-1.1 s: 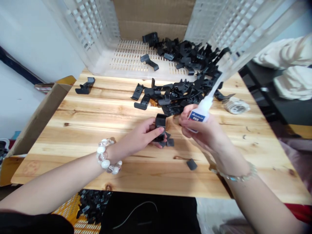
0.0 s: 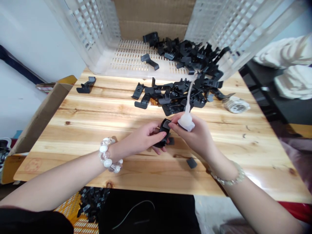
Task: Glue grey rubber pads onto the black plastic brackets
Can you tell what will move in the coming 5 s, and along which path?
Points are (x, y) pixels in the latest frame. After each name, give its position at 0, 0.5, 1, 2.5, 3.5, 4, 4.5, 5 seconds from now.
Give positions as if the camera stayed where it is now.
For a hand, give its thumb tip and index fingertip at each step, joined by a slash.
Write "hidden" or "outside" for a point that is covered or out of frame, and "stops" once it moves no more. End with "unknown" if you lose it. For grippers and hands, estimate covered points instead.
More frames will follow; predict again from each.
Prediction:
white glue bottle with long nozzle: (186, 122) (183, 125) (184, 121) (209, 107) (207, 106) (194, 110) (174, 129) (186, 117)
black plastic bracket: (163, 133) (163, 132) (164, 133) (97, 91) (100, 85) stops
grey rubber pad: (167, 124) (166, 125) (166, 125) (99, 84) (103, 81) stops
black plastic bracket: (143, 102) (143, 102) (143, 102) (143, 102) (143, 102) (147, 104) (142, 109) (143, 113)
black plastic bracket: hidden hidden hidden hidden hidden hidden (151, 98) (156, 119)
left hand: (169, 133)/(168, 132) (169, 134)/(170, 130) (169, 134)/(169, 131) (97, 89)/(93, 87) (104, 91)/(102, 86) (149, 111)/(149, 103) (149, 113)/(145, 106) (139, 112)/(140, 108)
right hand: (169, 124)/(174, 125) (169, 124)/(173, 125) (167, 124)/(173, 123) (192, 105)/(197, 108) (187, 108)/(193, 110) (177, 118)/(183, 116) (169, 136)/(165, 131) (170, 125)/(174, 123)

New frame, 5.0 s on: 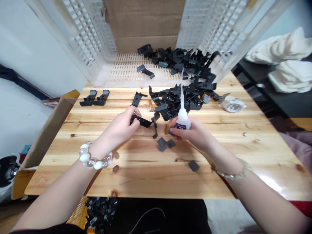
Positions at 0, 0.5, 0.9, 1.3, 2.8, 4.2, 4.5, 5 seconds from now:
white glue bottle with long nozzle: (183, 121) (186, 119) (185, 119) (187, 120) (182, 130) (182, 125) (179, 129) (179, 131)
black plastic bracket: (141, 121) (152, 128) (151, 130) (152, 118) (151, 128) (153, 133) (154, 134) (157, 135)
grey rubber pad: (172, 132) (170, 126) (169, 125) (174, 127) (164, 134) (164, 135) (165, 139) (160, 138)
black plastic bracket: (155, 125) (163, 125) stops
left hand: (138, 120)/(139, 116) (153, 125)/(150, 123) (152, 119)/(154, 124) (149, 127)/(153, 114) (165, 135)/(158, 126) (159, 140)/(157, 125) (162, 140)/(160, 128) (161, 148)/(159, 130)
right hand: (168, 130)/(172, 128) (170, 127)/(173, 125) (169, 126)/(173, 124) (173, 130)/(173, 125) (168, 138)/(167, 136) (168, 136)/(167, 132) (165, 142)/(164, 135) (161, 140)/(165, 136)

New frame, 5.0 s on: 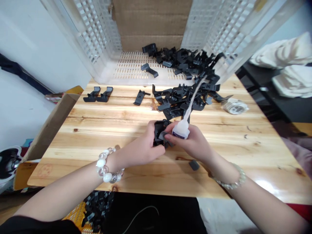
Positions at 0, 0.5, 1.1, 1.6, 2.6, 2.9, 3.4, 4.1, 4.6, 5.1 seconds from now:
white glue bottle with long nozzle: (181, 129) (177, 131) (194, 118) (205, 105) (221, 109) (220, 109) (220, 110) stops
black plastic bracket: (159, 133) (161, 134) (154, 127) (153, 126) (154, 128) (154, 129) stops
left hand: (163, 146)/(162, 128) (164, 142)/(166, 131) (161, 124)/(162, 123) (158, 123)/(160, 122) (160, 124)/(162, 127) (159, 125)/(162, 128) (159, 125)/(162, 126) (160, 125)/(162, 128) (161, 127)/(162, 130) (162, 128)/(161, 132)
right hand: (164, 137)/(167, 134) (164, 138)/(168, 135) (192, 107)/(183, 119) (213, 92)/(193, 99) (211, 107)/(218, 108) (211, 108)/(217, 108) (209, 109)/(216, 109) (209, 110)/(214, 109) (207, 112)/(213, 111) (207, 113)/(214, 111)

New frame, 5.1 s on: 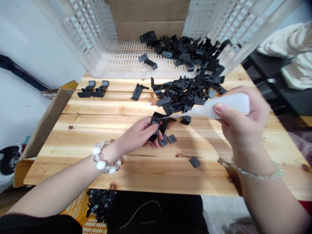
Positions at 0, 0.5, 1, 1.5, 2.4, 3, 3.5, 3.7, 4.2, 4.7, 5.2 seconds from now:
white glue bottle with long nozzle: (226, 106) (234, 104) (224, 111) (220, 113) (205, 106) (177, 127) (185, 121) (184, 121) (184, 121) stops
black plastic bracket: (155, 126) (154, 126) (153, 129) (153, 129) (155, 126) (161, 129) (162, 131) stops
left hand: (161, 124)/(160, 128) (161, 125)/(159, 130) (158, 125)/(160, 121) (158, 126)/(160, 121) (157, 125)/(161, 119) (165, 131)/(168, 117) (165, 133)/(169, 120) (166, 134)/(169, 120) stops
right hand: (211, 107)/(219, 105) (218, 105)/(227, 103) (207, 111)/(217, 111) (205, 114)/(215, 113) (197, 110)/(203, 104) (165, 130)/(167, 127) (170, 124)/(172, 121) (170, 124)/(172, 122) (171, 124)/(173, 123) stops

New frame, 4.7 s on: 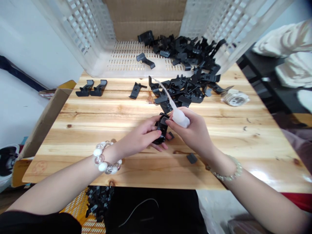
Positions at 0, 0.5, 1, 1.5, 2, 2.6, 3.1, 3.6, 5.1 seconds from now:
white glue bottle with long nozzle: (180, 118) (179, 120) (180, 119) (182, 117) (182, 117) (188, 111) (190, 111) (195, 109) (188, 108)
black plastic bracket: (161, 129) (161, 129) (161, 129) (161, 130) (162, 130) (160, 131) (157, 133) (153, 127) (111, 89)
grey rubber pad: (164, 120) (164, 120) (164, 120) (164, 121) (164, 123) (163, 124) (162, 127) (157, 120) (117, 83)
left hand: (165, 131)/(168, 120) (165, 131)/(168, 118) (165, 132)/(170, 118) (164, 133)/(168, 119) (163, 134)/(165, 121) (163, 132)/(169, 127) (164, 125)/(166, 136) (158, 117)/(161, 127) (165, 131)/(162, 122)
right hand: (168, 121)/(171, 121) (168, 121)/(170, 122) (168, 122)/(171, 120) (167, 122)/(173, 120) (166, 123)/(173, 121) (170, 117)/(175, 118) (171, 118)/(175, 120) (177, 111)/(182, 114) (171, 117)/(178, 114)

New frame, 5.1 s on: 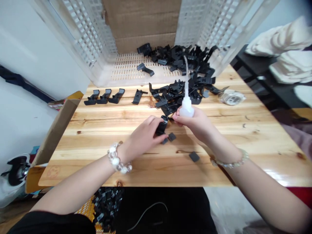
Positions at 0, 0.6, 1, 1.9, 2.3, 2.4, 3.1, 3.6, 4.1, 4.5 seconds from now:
white glue bottle with long nozzle: (186, 109) (179, 116) (180, 115) (180, 118) (180, 117) (179, 117) (181, 117) (181, 117) (182, 119) (178, 118)
black plastic bracket: (161, 127) (162, 120) (158, 118) (155, 126) (152, 120) (153, 120) (151, 127) (151, 139) (152, 145) (158, 141)
left hand: (167, 132)/(164, 124) (157, 118)/(156, 111) (162, 119)/(171, 119) (163, 126)/(163, 129) (162, 126)/(161, 121) (163, 126)/(161, 123) (157, 127)/(161, 126) (157, 131)/(163, 132) (157, 134)/(164, 135) (161, 135)/(170, 129)
right hand: (171, 118)/(178, 116) (167, 125)/(172, 119) (166, 126)/(172, 122) (165, 130)/(171, 122) (165, 127)/(170, 121) (164, 126)/(170, 121) (166, 128)/(171, 121) (167, 130)/(172, 123) (170, 135)/(172, 127) (166, 131)/(170, 126)

